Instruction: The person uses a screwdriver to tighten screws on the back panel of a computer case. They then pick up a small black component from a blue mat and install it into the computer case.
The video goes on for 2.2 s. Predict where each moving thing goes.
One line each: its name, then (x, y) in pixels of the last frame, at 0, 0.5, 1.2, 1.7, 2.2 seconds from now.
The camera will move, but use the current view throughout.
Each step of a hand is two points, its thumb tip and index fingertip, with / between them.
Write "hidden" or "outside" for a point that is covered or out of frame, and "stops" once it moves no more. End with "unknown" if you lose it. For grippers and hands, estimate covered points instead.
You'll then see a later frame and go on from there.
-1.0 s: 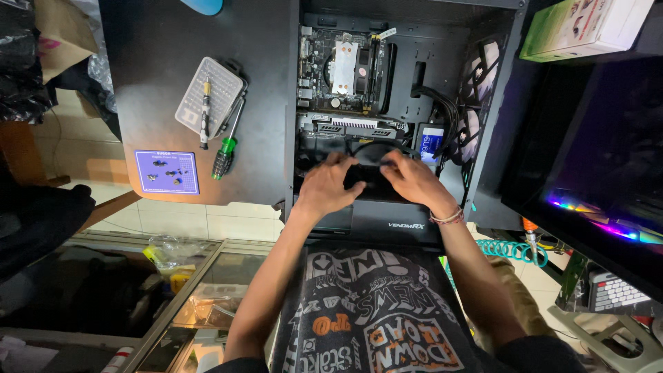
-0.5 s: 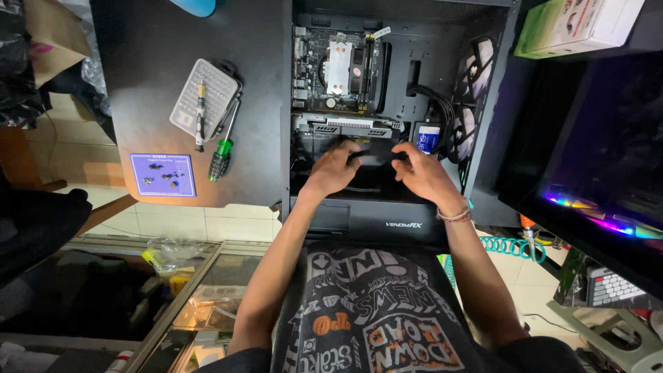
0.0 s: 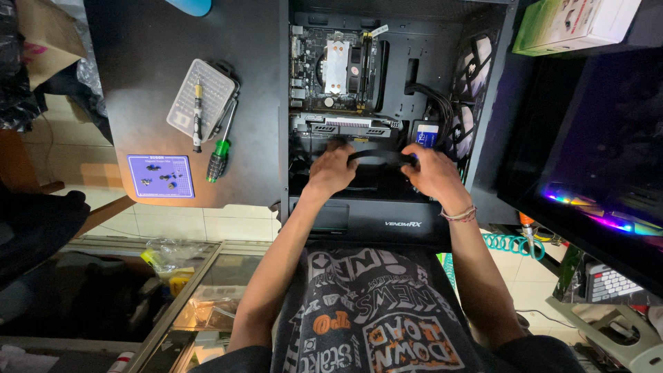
flat black power cable: (378, 153) (373, 158) (374, 159) (371, 163) (374, 168)
left hand: (356, 160)/(350, 148) (357, 162)/(347, 141) (366, 163)/(368, 155) (375, 168)/(361, 165) (361, 181)/(368, 157)
right hand: (404, 171)/(402, 155) (394, 170)/(389, 157) (379, 169)/(386, 161) (386, 167)/(389, 166) (374, 182)/(370, 161)

